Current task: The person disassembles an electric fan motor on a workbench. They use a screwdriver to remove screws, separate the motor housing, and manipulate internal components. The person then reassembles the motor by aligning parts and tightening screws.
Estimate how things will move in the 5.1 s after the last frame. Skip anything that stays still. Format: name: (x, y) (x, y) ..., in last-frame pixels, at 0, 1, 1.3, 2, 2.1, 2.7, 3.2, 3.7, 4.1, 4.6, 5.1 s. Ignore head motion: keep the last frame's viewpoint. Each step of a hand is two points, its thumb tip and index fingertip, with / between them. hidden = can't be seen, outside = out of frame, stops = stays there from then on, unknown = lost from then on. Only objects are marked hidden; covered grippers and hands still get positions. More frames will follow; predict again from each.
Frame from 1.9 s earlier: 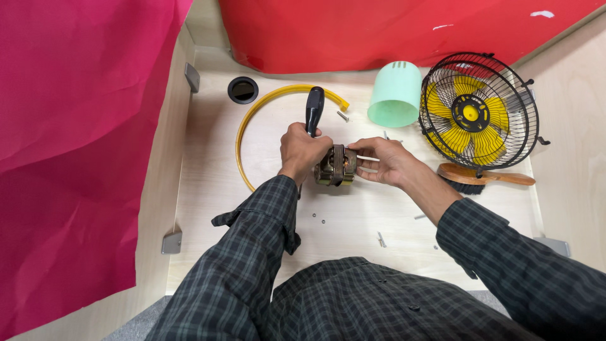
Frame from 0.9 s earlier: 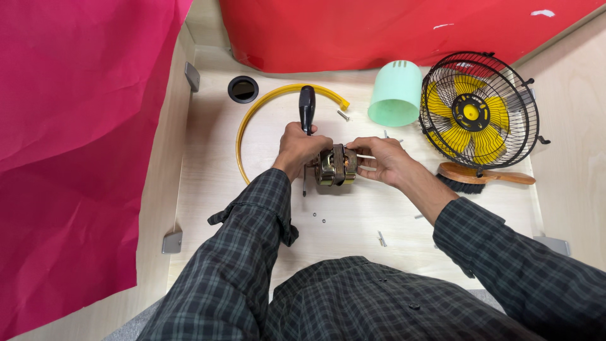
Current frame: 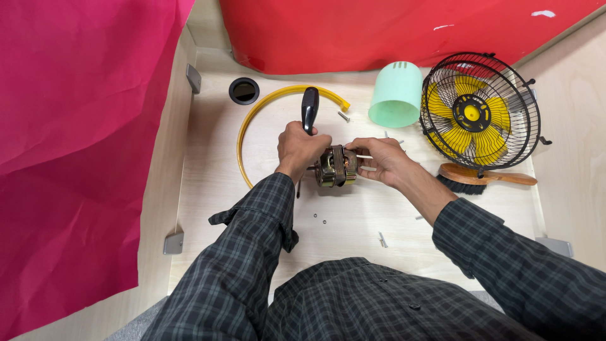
black-handled screwdriver: (307, 134) (304, 127) (297, 127) (267, 142) (268, 143) (269, 144) (269, 145) (271, 147) (276, 152) (277, 148) (276, 145)
left hand: (326, 144)/(317, 136) (304, 114)/(311, 129) (299, 116)/(303, 128) (268, 134)/(253, 139) (269, 135)/(255, 141) (270, 137)/(264, 142) (269, 138)/(265, 144) (272, 141)/(267, 144) (278, 146)/(266, 150) (274, 137)/(258, 146) (264, 134)/(242, 141)
right hand: (349, 146)/(351, 147) (334, 169)/(340, 149) (332, 168)/(341, 149) (332, 167)/(343, 149) (333, 167)/(342, 149) (332, 168)/(341, 150) (332, 168)/(341, 151) (349, 148)/(344, 149) stops

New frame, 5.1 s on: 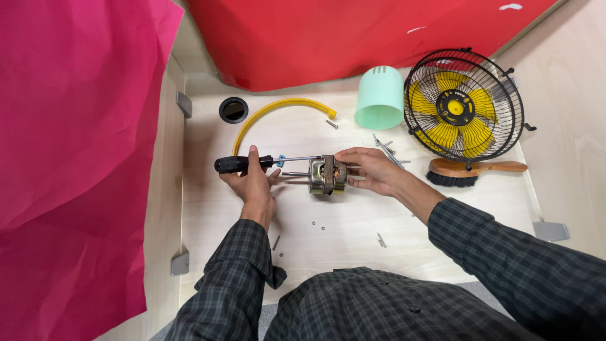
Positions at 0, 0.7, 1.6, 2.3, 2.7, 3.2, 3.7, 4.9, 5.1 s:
metal fan motor: (328, 175) (328, 175) (332, 170) (339, 165) (342, 169) stops
black-handled screwdriver: (268, 161) (268, 156) (273, 159) (281, 161) (283, 163) (287, 162) (290, 160) (285, 161) (285, 160)
left hand: (255, 151)/(235, 161) (252, 148)/(221, 147) (257, 156)/(227, 156) (265, 161)/(241, 164) (267, 162)/(241, 163) (272, 159)/(250, 156) (253, 149)/(252, 150) (248, 157)/(242, 157) (247, 156)/(241, 154)
right hand: (339, 157)/(338, 157) (340, 157)/(337, 158) (320, 191)/(342, 150) (340, 173)/(346, 147) (355, 153)/(349, 151) (359, 154)/(355, 155) (363, 155)/(357, 154) (358, 155)/(352, 154) (357, 155)/(351, 156)

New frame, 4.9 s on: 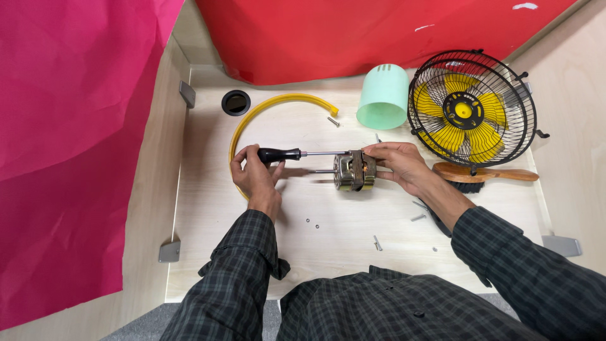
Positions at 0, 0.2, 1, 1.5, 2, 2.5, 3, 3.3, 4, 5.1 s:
left hand: (258, 149)/(251, 148) (257, 147)/(251, 145) (259, 149)/(244, 147) (253, 153)/(246, 154) (255, 151)/(251, 152) (253, 151)/(251, 152) (263, 147)/(248, 146) (258, 148)/(244, 151) (258, 148)/(252, 150) (245, 148)/(251, 149)
right hand: (370, 152)/(364, 151) (369, 152)/(364, 152) (368, 153)/(364, 152) (368, 153)/(363, 152) (378, 147)/(365, 151) (378, 150)/(365, 153) (365, 172)/(361, 156) stops

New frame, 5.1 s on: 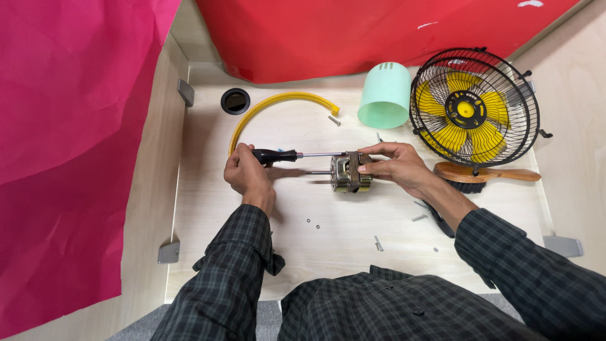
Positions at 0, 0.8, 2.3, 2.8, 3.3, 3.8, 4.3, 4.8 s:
black-handled screwdriver: (292, 155) (291, 154) (289, 154) (288, 154) (288, 155) (289, 141) (300, 111) (300, 111)
left hand: (245, 147)/(252, 148) (253, 146)/(238, 150) (258, 149)/(240, 151) (264, 147)/(235, 152) (262, 146)/(238, 155) (274, 142)/(253, 146) (311, 144)/(308, 144) (342, 166)/(333, 160)
right hand: (364, 171)/(360, 156) (364, 172)/(359, 157) (362, 173)/(357, 158) (362, 174)/(357, 158) (361, 174)/(355, 159) (360, 174)/(354, 158) stops

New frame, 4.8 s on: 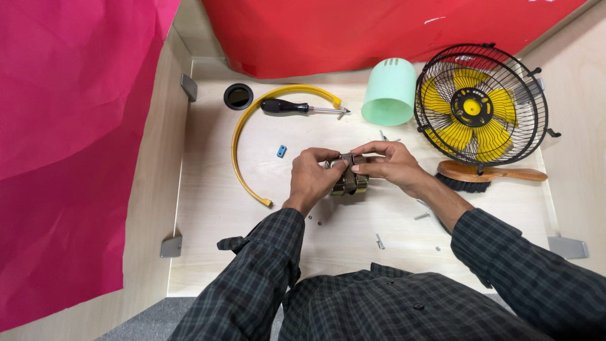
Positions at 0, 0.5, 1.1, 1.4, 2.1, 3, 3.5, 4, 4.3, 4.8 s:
left hand: (344, 164)/(335, 158) (342, 164)/(339, 158) (341, 162)/(337, 156) (341, 164)/(337, 157) (352, 169)/(340, 152) (362, 194)/(331, 147) (361, 193)/(330, 145) (367, 190)/(337, 146) (325, 120)/(311, 113) (316, 114)/(305, 115)
right hand: (357, 170)/(352, 156) (356, 169)/(356, 150) (355, 169)/(354, 150) (355, 168)/(354, 149) (359, 160)/(354, 155) (360, 157)/(352, 156) (360, 158)/(353, 156) (359, 164)/(356, 155) (358, 165)/(353, 155) (362, 162)/(356, 152)

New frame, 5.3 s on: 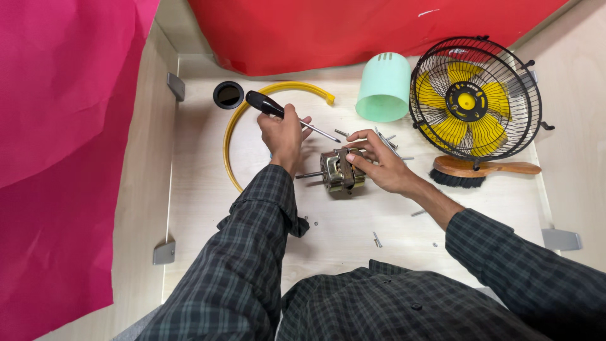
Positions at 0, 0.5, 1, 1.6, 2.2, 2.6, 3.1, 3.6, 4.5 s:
black-handled screwdriver: (292, 117) (272, 152) (277, 149) stops
silver screw: (341, 133) (315, 140) stops
left hand: (291, 110)/(274, 113) (266, 143)/(265, 150) (272, 141)/(279, 146) (272, 141)/(276, 148) (272, 142)/(270, 150) (272, 139)/(258, 149) (271, 141)/(259, 150) (274, 140)/(262, 149) (274, 141)/(257, 146)

